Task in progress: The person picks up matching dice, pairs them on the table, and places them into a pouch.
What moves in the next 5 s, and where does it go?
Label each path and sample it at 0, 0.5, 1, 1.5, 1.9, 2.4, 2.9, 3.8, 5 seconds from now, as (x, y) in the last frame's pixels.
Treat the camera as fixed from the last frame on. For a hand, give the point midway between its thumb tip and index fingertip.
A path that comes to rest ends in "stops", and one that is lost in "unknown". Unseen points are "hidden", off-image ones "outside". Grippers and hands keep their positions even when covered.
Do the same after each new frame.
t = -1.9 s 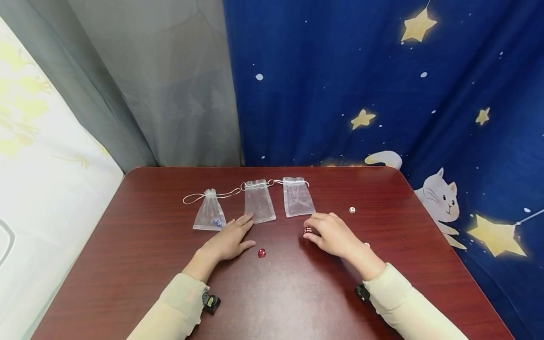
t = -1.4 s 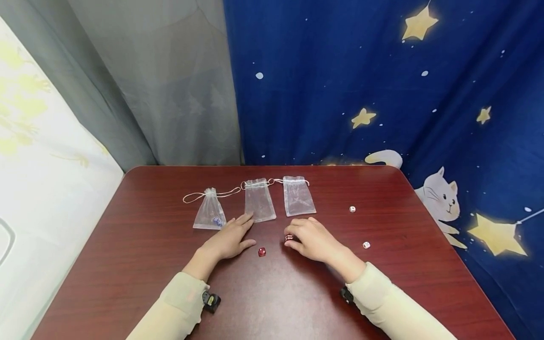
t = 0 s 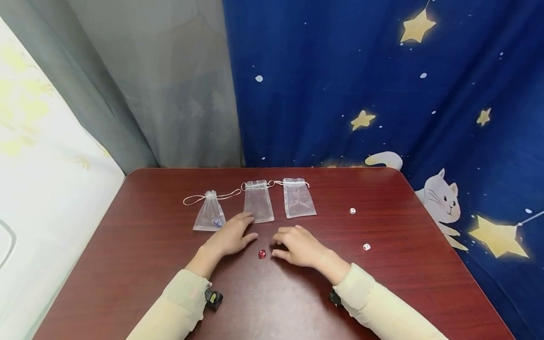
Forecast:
red die: (262, 254) (262, 254) (262, 254) (262, 254) (262, 254) (262, 254) (262, 254) (262, 254) (263, 241)
sheer white drawstring pouch: (258, 202) (258, 202) (258, 200) (263, 191) (271, 194) (273, 199) (272, 201) (258, 215) (252, 215)
left hand: (251, 226) (246, 208) (243, 212) (245, 210) (248, 216) (246, 223) (246, 201) (238, 206) (230, 209)
right hand: (267, 251) (273, 232) (279, 226) (281, 215) (282, 204) (283, 192) (281, 196) (267, 223) (255, 245)

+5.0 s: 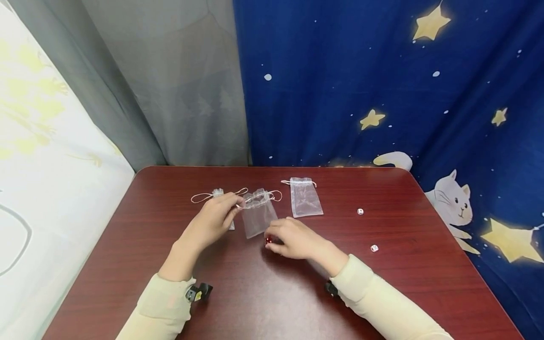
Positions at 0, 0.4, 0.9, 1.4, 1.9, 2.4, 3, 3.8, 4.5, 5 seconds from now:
red die: (282, 251) (282, 251) (282, 251) (282, 251) (282, 251) (282, 251) (282, 249) (294, 209) (280, 223) (270, 234)
red die: (269, 240) (275, 211) (266, 208) (262, 234) (258, 234) (257, 236) (257, 236) (257, 238) (266, 237) (263, 233)
sheer white drawstring pouch: (259, 213) (258, 216) (269, 225) (266, 221) (260, 220) (260, 221) (260, 222) (260, 224) (268, 225) (267, 220)
left hand: (238, 207) (238, 209) (251, 216) (244, 213) (241, 212) (241, 212) (241, 214) (241, 214) (250, 215) (249, 214)
right hand: (262, 244) (268, 213) (261, 210) (271, 206) (285, 221) (278, 246) (276, 253) (286, 214) (271, 211) (279, 210)

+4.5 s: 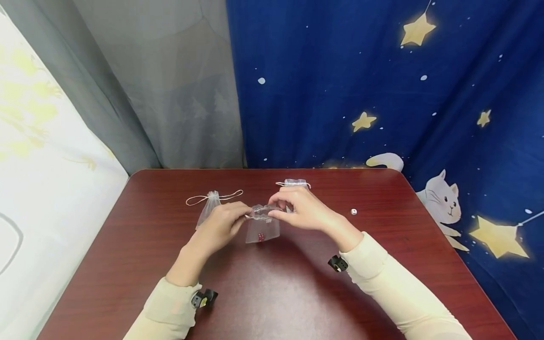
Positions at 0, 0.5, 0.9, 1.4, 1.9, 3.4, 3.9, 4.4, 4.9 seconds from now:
red die: (275, 223) (266, 233) (260, 230) (257, 222) (260, 233) hidden hidden hidden hidden
red die: (261, 237) (259, 233) (255, 230) (252, 222) (255, 233) hidden hidden (248, 231) (248, 231)
sheer white drawstring pouch: (263, 225) (263, 220) (260, 218) (255, 213) (257, 219) (251, 211) stops
left hand: (246, 216) (244, 215) (239, 208) (219, 204) (221, 200) (283, 220) (290, 225) (287, 232) (286, 233)
right hand: (265, 212) (273, 211) (278, 210) (286, 201) (284, 198) (312, 205) (334, 205) (343, 208) (348, 214)

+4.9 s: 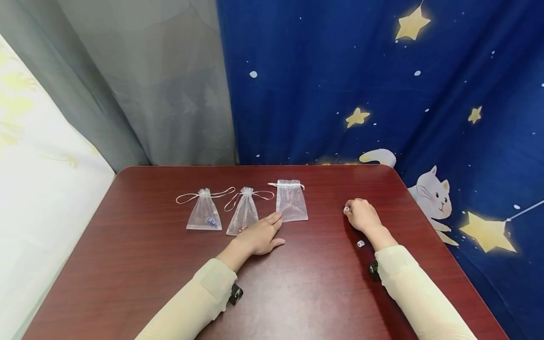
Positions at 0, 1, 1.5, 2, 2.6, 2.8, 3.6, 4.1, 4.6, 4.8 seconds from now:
white die: (347, 209) (300, 229) (285, 253) (282, 257) stops
white die: (360, 244) (360, 244) (360, 244) (360, 244) (360, 244) (360, 244) (360, 244) (362, 241) (347, 233) (335, 235)
right hand: (341, 211) (293, 232) (280, 258) (277, 263) (311, 231) (325, 225) (354, 234) (354, 243) (339, 238) (327, 239)

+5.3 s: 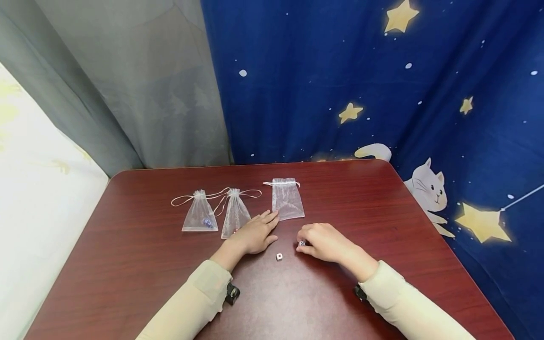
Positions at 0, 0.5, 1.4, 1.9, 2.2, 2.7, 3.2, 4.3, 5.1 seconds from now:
sheer white drawstring pouch: (287, 199) (287, 199) (287, 199) (290, 199) (292, 197) (288, 194) (287, 198) (278, 215) (266, 216)
white die: (302, 244) (292, 252) stops
left hand: (274, 229) (274, 229) (270, 201) (269, 209) (272, 206) (268, 206) (263, 209) (258, 208) (245, 214)
right hand: (295, 250) (285, 259) (287, 243) (291, 237) (293, 230) (294, 219) (298, 195) (286, 212) (273, 245)

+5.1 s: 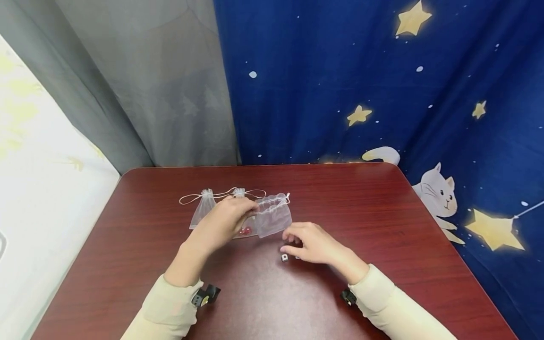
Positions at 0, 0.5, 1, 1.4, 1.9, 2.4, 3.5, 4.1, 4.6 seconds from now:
white die: (284, 257) (284, 257) (283, 255) (286, 232) (288, 212) (278, 205) (262, 238) stops
right hand: (279, 246) (276, 263) (276, 261) (278, 238) (280, 216) (270, 209) (291, 214) (300, 237) (291, 255)

